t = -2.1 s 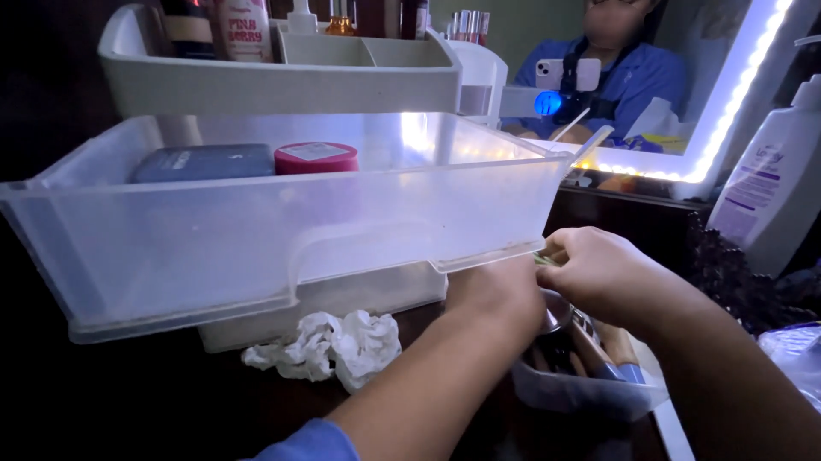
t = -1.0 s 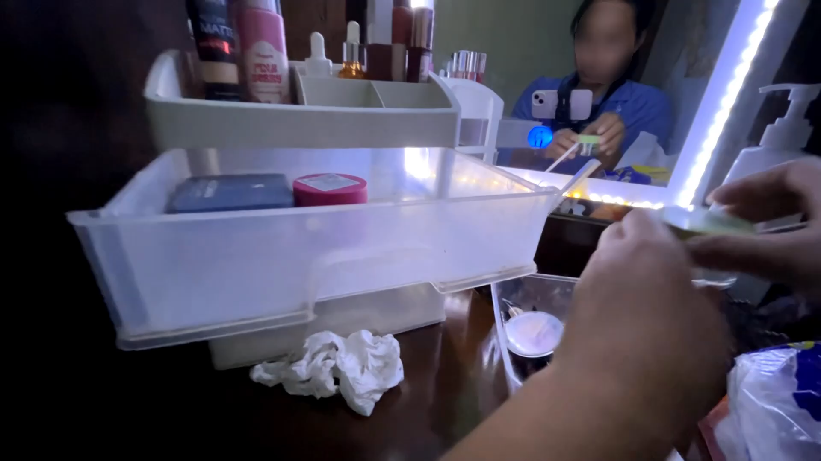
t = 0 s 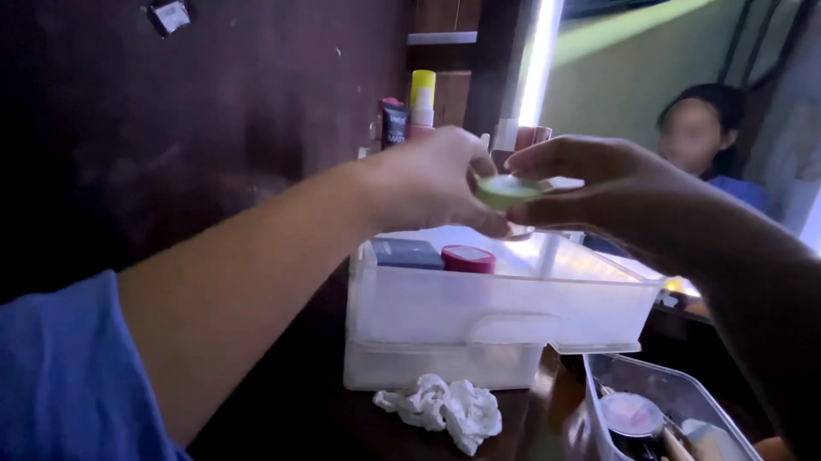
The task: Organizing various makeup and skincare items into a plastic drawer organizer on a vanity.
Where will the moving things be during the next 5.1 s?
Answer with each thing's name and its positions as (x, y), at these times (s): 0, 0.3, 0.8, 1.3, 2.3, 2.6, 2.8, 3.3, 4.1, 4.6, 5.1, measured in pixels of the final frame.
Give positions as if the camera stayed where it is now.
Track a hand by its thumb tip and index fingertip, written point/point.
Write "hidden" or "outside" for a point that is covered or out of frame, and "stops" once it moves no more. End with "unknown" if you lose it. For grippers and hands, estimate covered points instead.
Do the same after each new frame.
small jar with green lid: (508, 202) (486, 220) (513, 232) (515, 268) (538, 267) (545, 267) stops
round powder compact: (630, 415) (630, 415) (630, 415) (630, 415) (630, 415) hidden hidden hidden (720, 412) hidden hidden
left hand: (510, 239)/(490, 194) (482, 250)/(481, 208) (476, 254)/(484, 218) (473, 276)/(492, 244) (605, 273)/(610, 250) (790, 364)/outside (787, 450)/(781, 409) outside/(649, 388) (693, 408)/(647, 401) unknown
right hand: (527, 207)/(514, 178) (490, 226)/(484, 195) (526, 244)/(514, 216) (529, 287)/(524, 261) (659, 244)/(658, 226) outside/(794, 317) (711, 386)/(677, 356) (639, 420)/(621, 402) (702, 442)/(696, 363) unknown

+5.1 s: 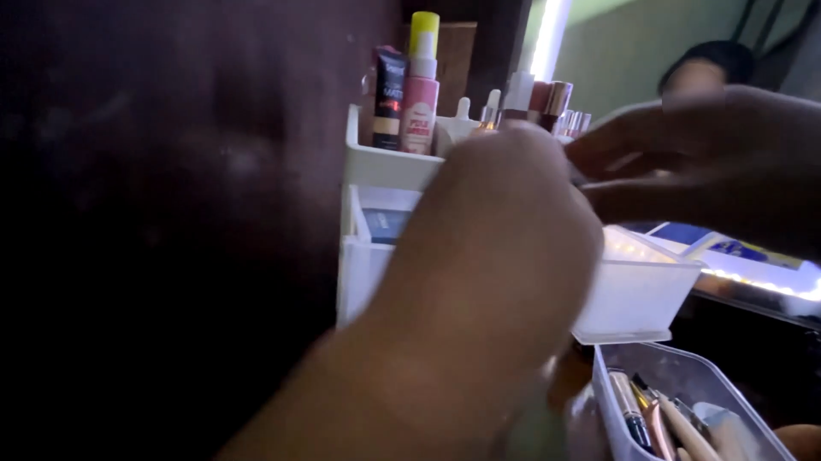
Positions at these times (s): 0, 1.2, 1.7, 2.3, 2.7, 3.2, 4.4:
translucent plastic drawer: (603, 284) (603, 284) (603, 284) (603, 284) (603, 284) (603, 284) (471, 247)
left hand: (556, 213)/(543, 213) (361, 192)/(349, 206) (485, 200)/(448, 188) (612, 327)/(631, 200) (585, 374)/(592, 259) (558, 359)/(565, 241) (386, 225)/(305, 185)

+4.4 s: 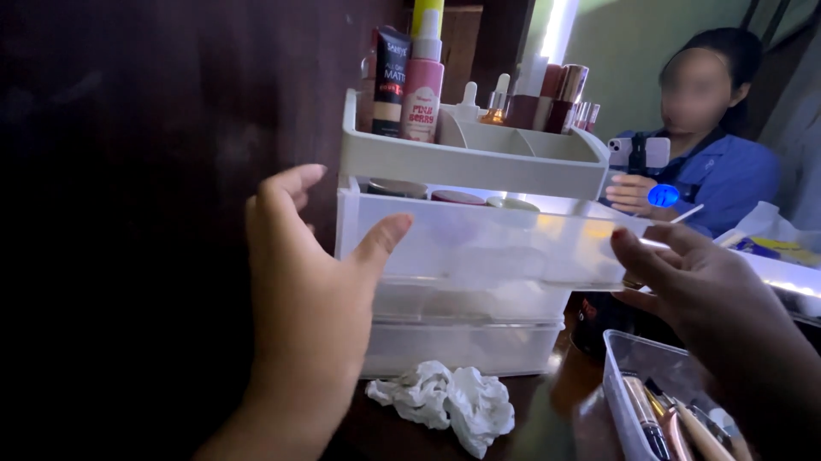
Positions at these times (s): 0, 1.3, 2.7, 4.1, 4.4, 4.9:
translucent plastic drawer: (494, 243) (470, 225) stops
translucent plastic drawer: (462, 302) (458, 295) (499, 351) (487, 354) stops
white spray bottle with floral label: hidden hidden (483, 338) (496, 337) (498, 317) (491, 224)
left hand: (403, 220)/(316, 177) (359, 242)/(310, 229) (367, 356)/(327, 328) (471, 349)/(449, 322) (470, 347)/(454, 329) (490, 273)/(476, 250)
right hand: (623, 227)/(633, 244) (572, 253)/(568, 275) (674, 346)/(670, 335) (548, 348)/(508, 337) (532, 312)/(524, 300) (535, 212)/(526, 206)

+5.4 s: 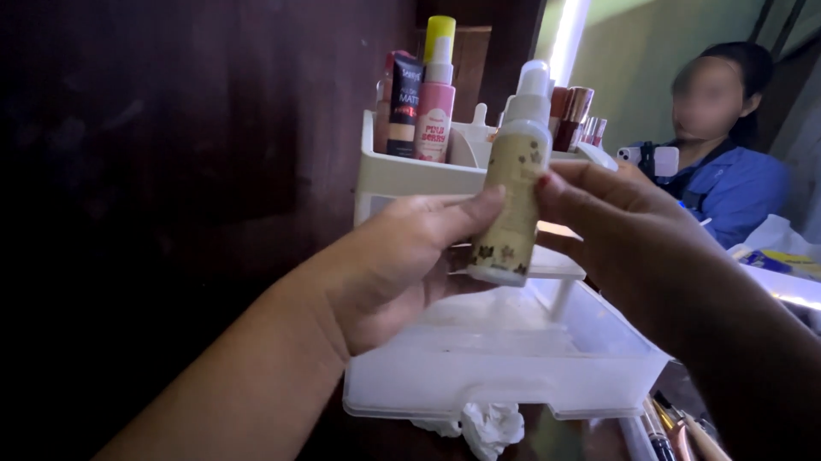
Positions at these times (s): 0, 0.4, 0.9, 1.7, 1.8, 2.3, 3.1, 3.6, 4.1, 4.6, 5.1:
translucent plastic drawer: (503, 356) (503, 356) (503, 356) (503, 356) (503, 356) (503, 356) (503, 356) (503, 356) (509, 358) (486, 343) (485, 327)
white spray bottle with floral label: (516, 186) (512, 172) (526, 149) (454, 73) (453, 76) (450, 97) (454, 94) (446, 96) stops
left hand: (498, 192)/(521, 223) (469, 165)/(541, 180) (501, 166)/(521, 197) (462, 131)/(429, 110) (458, 138)/(431, 116) (426, 140)/(412, 123) (426, 131)/(427, 129) (511, 174)/(499, 128) (602, 350)/(591, 325) (556, 348)/(552, 323) (524, 324)/(540, 298)
right hand: (547, 184)/(506, 191) (571, 144)/(516, 163) (558, 102)/(508, 125) (456, 87)/(459, 65) (453, 98)/(457, 78) (445, 124)/(446, 98) (473, 133)/(483, 118) (744, 294)/(743, 286) (725, 460)/(741, 452) (701, 453)/(728, 445) (736, 447)/(744, 429)

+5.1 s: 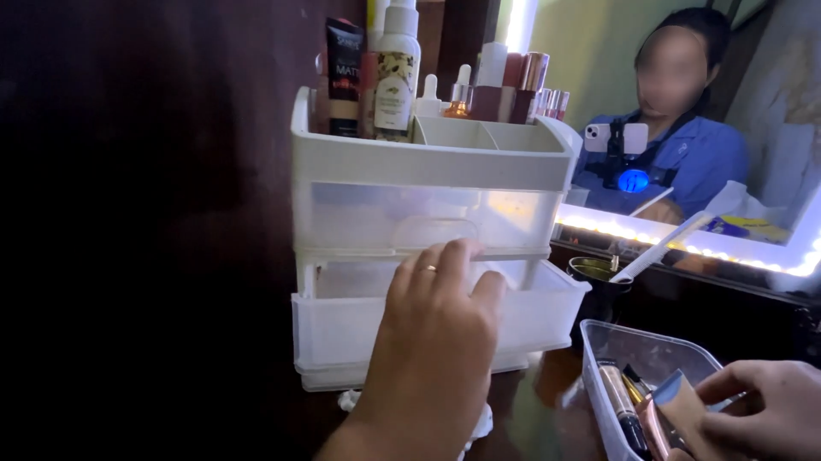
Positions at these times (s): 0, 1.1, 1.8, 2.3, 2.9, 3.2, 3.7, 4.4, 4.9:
translucent plastic drawer: (436, 320) (422, 295) stops
beige tube with blue cap: (685, 412) (554, 298) (475, 257) (466, 239) (491, 195) (496, 155) (548, 60) (516, 102) (508, 103)
left hand: (478, 314)/(494, 285) (538, 267)/(525, 263) (469, 242)/(457, 235) (458, 223)/(451, 222) (478, 211)/(467, 203) (476, 216)/(478, 214) (493, 122)/(517, 152) (481, 118)/(502, 167) (470, 136)/(482, 150)
right hand: (700, 415)/(707, 396) (593, 282)/(570, 274) (525, 293)/(520, 284) (515, 254)/(510, 255) (524, 164)/(509, 184) (533, 122)/(520, 144) (582, 39)/(570, 57) (529, 97)/(529, 100) (520, 102)/(519, 99)

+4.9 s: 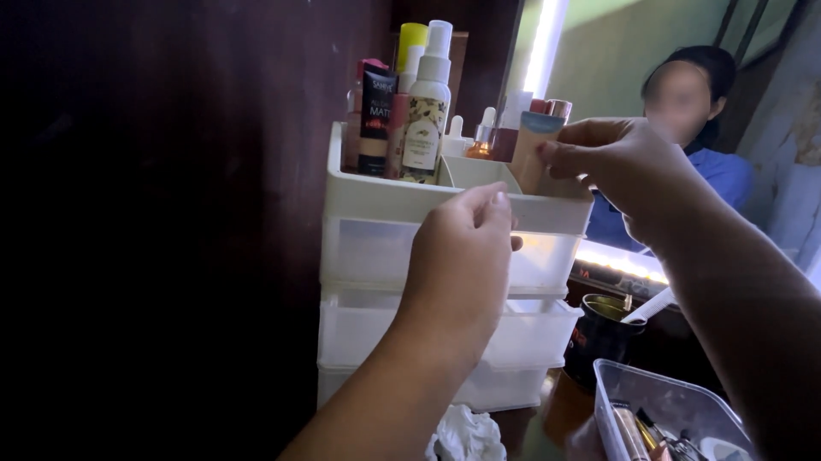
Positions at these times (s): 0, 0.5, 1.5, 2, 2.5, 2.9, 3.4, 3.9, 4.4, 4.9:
slim concealer tube with black ends: (631, 434) (631, 434) (631, 434) (657, 425) (673, 400) (682, 385) (684, 371) (691, 361) (636, 313) (547, 266)
left hand: (502, 192)/(511, 201) (505, 199)/(509, 190) (654, 443)/(641, 416) (653, 441)/(617, 423) (663, 392)/(639, 368) (691, 382)/(668, 375) (696, 393)/(664, 378) (687, 394)/(662, 376) (630, 344)/(596, 329) (536, 331)/(524, 311)
right hand: (546, 154)/(543, 149) (554, 158)/(550, 147) (676, 438)/(680, 436) (648, 451)/outside (667, 422)/(686, 429) (681, 415)/(685, 399) (710, 402)/(703, 383) (694, 389)/(688, 374) (630, 320)/(630, 313) (563, 258)/(568, 262)

